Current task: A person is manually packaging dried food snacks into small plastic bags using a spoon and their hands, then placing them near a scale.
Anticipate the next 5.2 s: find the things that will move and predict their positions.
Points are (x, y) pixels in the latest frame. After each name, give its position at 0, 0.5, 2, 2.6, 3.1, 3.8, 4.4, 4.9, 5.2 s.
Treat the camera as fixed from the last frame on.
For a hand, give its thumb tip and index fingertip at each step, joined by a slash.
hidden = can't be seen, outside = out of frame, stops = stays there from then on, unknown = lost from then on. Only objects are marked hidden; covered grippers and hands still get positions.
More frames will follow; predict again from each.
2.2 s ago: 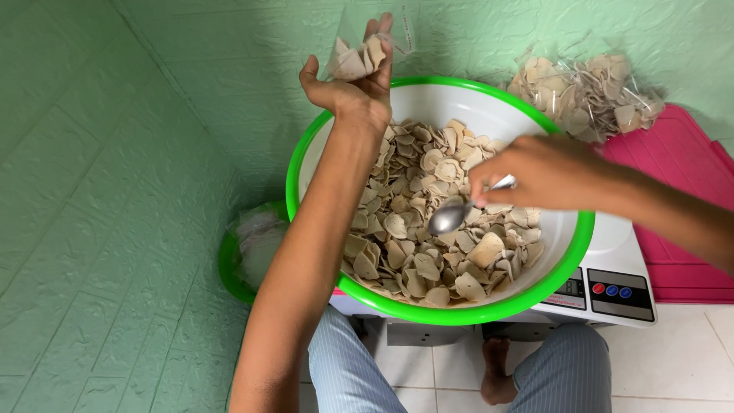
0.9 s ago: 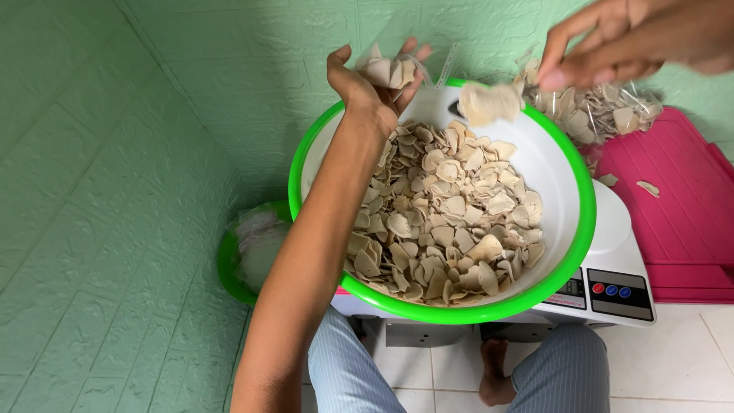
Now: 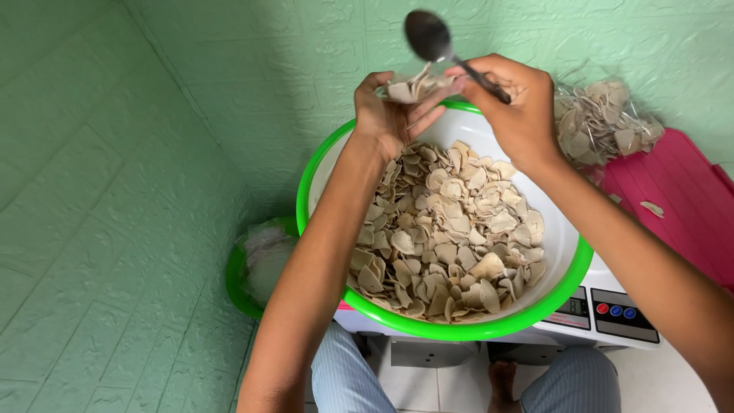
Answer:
metal spoon: (450, 57) (514, 32) (490, 40) (477, 47) (475, 51) (505, 26) (733, 71) (613, 204) (678, 214)
small clear plastic bag of crackers: (417, 87) (469, 109) (452, 79) (445, 80) (454, 93) (464, 80) (643, 122) (594, 232) (594, 232)
left hand: (387, 72)/(425, 76) (457, 123)/(447, 80) (440, 106)/(434, 56) (442, 99)/(437, 57) (454, 116)/(453, 111) (472, 102)/(460, 100) (508, 106)/(499, 71) (497, 113)/(501, 85) (486, 113)/(497, 90)
right hand: (455, 88)/(451, 71) (493, 60)/(482, 58) (478, 75)/(476, 80) (468, 93)/(471, 88) (478, 104)/(471, 88) (492, 63)/(493, 74) (686, 117)/(686, 97) (620, 235)/(630, 208) (687, 238)/(684, 223)

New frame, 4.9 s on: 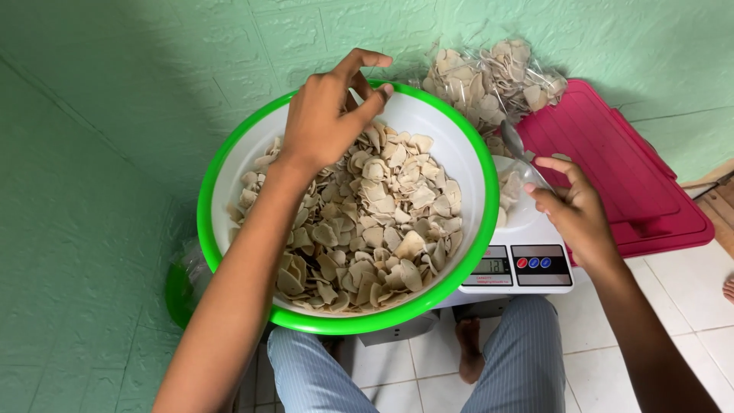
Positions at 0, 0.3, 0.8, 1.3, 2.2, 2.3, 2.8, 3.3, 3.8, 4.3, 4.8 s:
metal spoon: (525, 162) (582, 161) (590, 161) (590, 172) (330, 193) (325, 201) (322, 205) (327, 204) (449, 173) (576, 169) (572, 176)
large oval cracker: hidden hidden hidden hidden hidden hidden hidden (289, 220) (399, 185) (528, 170) (518, 201)
left hand: (386, 93)/(386, 62) (376, 94)/(383, 68) (367, 84)/(379, 64) (354, 91)/(372, 76) (300, 63)/(308, 88) (300, 65)/(306, 88) (294, 70)/(311, 66) (296, 68)/(311, 64) (306, 71)/(320, 72) (320, 63)/(330, 75) (321, 69)/(343, 67)
right hand: (535, 191)/(541, 162) (592, 182)/(589, 168) (594, 189)/(588, 178) (600, 207)/(587, 187) (363, 186)/(342, 184) (355, 189)/(335, 189) (352, 196)/(326, 201) (361, 191)/(335, 200) (499, 166)/(467, 167) (617, 170)/(587, 164) (623, 180)/(587, 171)

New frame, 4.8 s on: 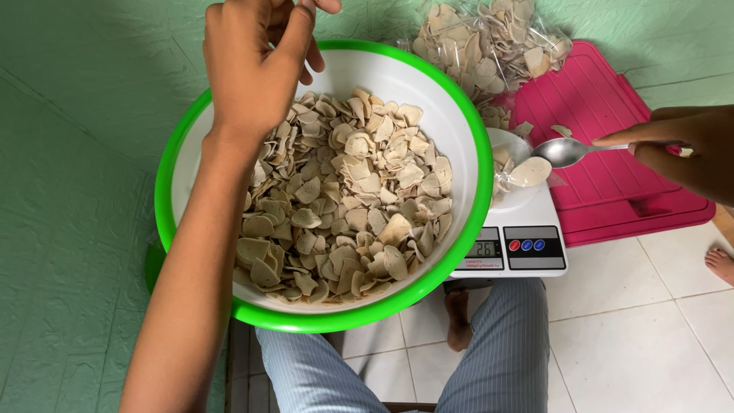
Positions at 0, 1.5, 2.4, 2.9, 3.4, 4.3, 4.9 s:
metal spoon: (588, 148) (501, 131) (351, 187) (337, 198) (320, 219) (446, 177) (602, 133)
small pale cracker: hidden hidden hidden hidden (300, 249) (408, 199) (564, 139)
left hand: (305, 9)/(333, 6) (307, 4)/(330, 2) (287, 10)/(313, 13) (287, 9)/(312, 11) (291, 10)/(317, 13) (299, 14)/(327, 13) (324, 15)/(351, 14)
right hand: (646, 152)/(606, 142) (554, 152)/(516, 123) (378, 173)/(364, 177) (359, 190)/(349, 189) (342, 209)/(327, 214) (488, 163)/(460, 169) (644, 134)/(624, 129)

